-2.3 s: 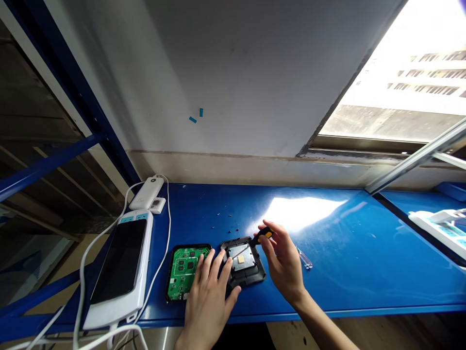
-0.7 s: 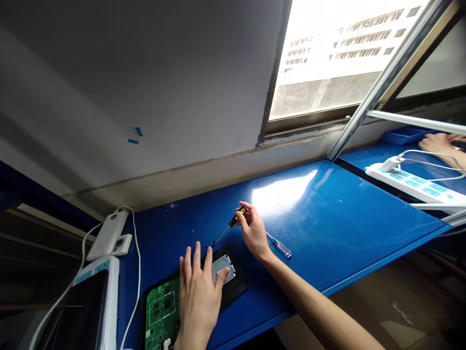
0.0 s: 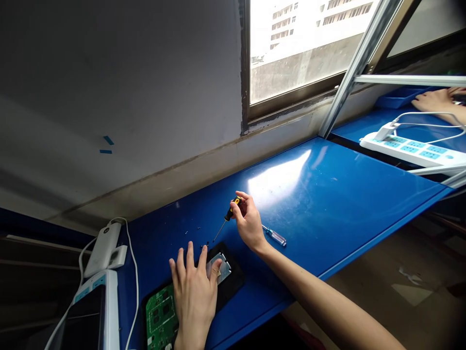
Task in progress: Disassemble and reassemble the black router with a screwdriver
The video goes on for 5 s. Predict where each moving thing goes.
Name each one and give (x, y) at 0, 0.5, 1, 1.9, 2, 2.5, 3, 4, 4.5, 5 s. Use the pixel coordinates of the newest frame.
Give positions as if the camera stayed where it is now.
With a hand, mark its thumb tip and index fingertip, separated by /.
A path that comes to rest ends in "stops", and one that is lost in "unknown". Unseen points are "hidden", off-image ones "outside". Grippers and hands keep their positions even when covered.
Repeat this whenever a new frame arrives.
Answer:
black and yellow screwdriver: (229, 214) (232, 221) (226, 237) stops
metal heat sink plate with yellow pad: (219, 268) (219, 268) (218, 270) (217, 274) (217, 276) (217, 280) (211, 284) (213, 281) (215, 280) (214, 285)
left hand: (218, 260)/(205, 246) (213, 281)/(202, 259) (210, 286)/(207, 261) (207, 286)/(206, 257) (206, 287)/(207, 260) (206, 291)/(211, 267) (203, 297)/(205, 273) (201, 291)/(204, 269) (213, 284)/(215, 261) (226, 294)/(212, 268)
right hand: (233, 202)/(234, 194) (225, 218)/(223, 209) (217, 265)/(214, 242) (221, 292)/(212, 261) (221, 293)/(212, 262) (220, 301)/(213, 266) (219, 306)/(209, 265) (218, 307)/(214, 263) (219, 313)/(213, 264) (218, 314)/(207, 258)

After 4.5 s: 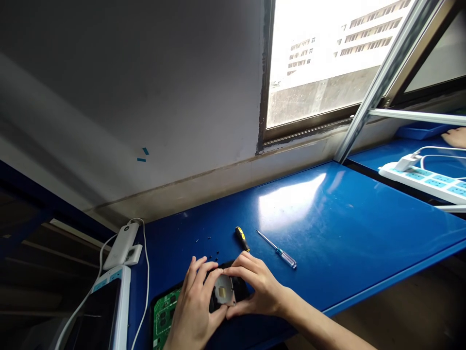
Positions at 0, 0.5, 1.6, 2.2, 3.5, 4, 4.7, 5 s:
metal heat sink plate with yellow pad: (223, 291) (222, 296) (216, 295) (217, 292) (221, 299) (216, 300) stops
left hand: (220, 295)/(224, 272) (233, 305)/(221, 277) (211, 309)/(207, 282) (206, 305)/(207, 280) (233, 310)/(221, 284) (217, 313)/(208, 286) (207, 315)/(205, 287) (208, 310)/(210, 286)
right hand: (226, 324)/(224, 272) (224, 325)/(217, 266) (227, 320)/(219, 272) (227, 321)/(219, 273) (226, 327)/(215, 277) stops

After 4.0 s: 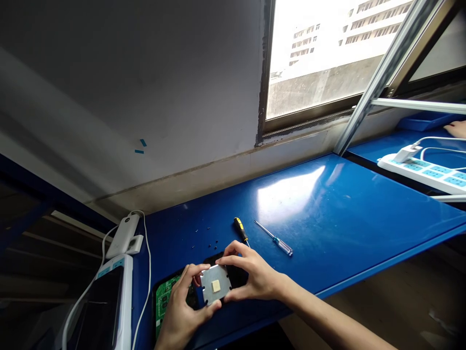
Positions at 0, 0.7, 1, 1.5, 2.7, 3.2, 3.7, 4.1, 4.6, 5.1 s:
black and yellow screwdriver: (242, 233) (242, 233) (242, 233) (242, 233) (242, 233) (242, 233) (242, 233) (242, 233) (242, 233) (232, 237)
metal heat sink plate with yellow pad: (216, 285) (215, 284) (216, 283) (219, 276) (223, 275) stops
left hand: (216, 297)/(208, 272) (206, 298)/(204, 274) (207, 294)/(209, 272) (214, 287)/(215, 266) (220, 285)/(219, 264) (218, 284)/(218, 264) (217, 285)/(218, 264) (216, 285)/(217, 265) (213, 283)/(211, 266) (215, 287)/(213, 280)
right hand: (226, 309)/(216, 265) (225, 304)/(216, 265) (225, 301)/(217, 266) (230, 260)/(227, 245) (236, 243)/(234, 238) (236, 242)/(234, 238) (236, 242)/(234, 238) (236, 242)/(234, 238) (234, 234)/(233, 230) (231, 229)/(236, 222)

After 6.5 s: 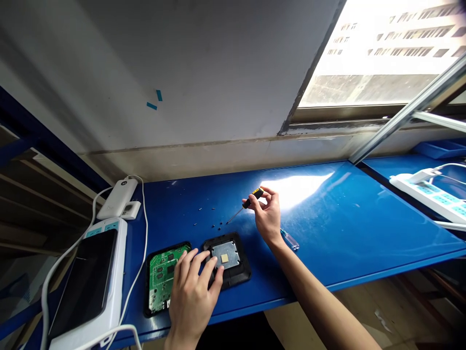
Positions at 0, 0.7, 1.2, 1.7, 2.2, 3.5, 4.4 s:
black and yellow screwdriver: (248, 202) (245, 203) (247, 203) (246, 209) (245, 209) (263, 219) (262, 221)
left hand: (217, 265)/(217, 259) (217, 265)/(217, 258) (217, 265)/(218, 259) (217, 265)/(217, 259) (218, 266)/(217, 259) (233, 259)/(232, 243) (233, 259)/(232, 244)
right hand: (251, 194)/(261, 189) (249, 195)/(259, 190) (251, 194)/(260, 190) (247, 195)/(251, 191) (245, 196)/(250, 192) (268, 209)/(278, 204) (267, 214)/(279, 208)

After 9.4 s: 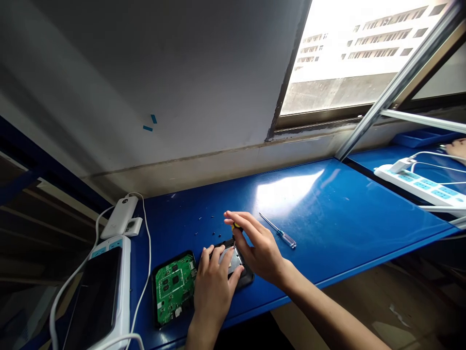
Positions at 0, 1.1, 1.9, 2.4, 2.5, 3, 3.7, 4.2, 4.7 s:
right hand: (236, 229)/(224, 215) (240, 228)/(229, 212) (225, 232)/(227, 223) (231, 229)/(224, 222) (226, 226)/(226, 222) (227, 232)/(220, 222) (227, 230)/(225, 226) (230, 230)/(226, 223) (236, 228)/(226, 218)

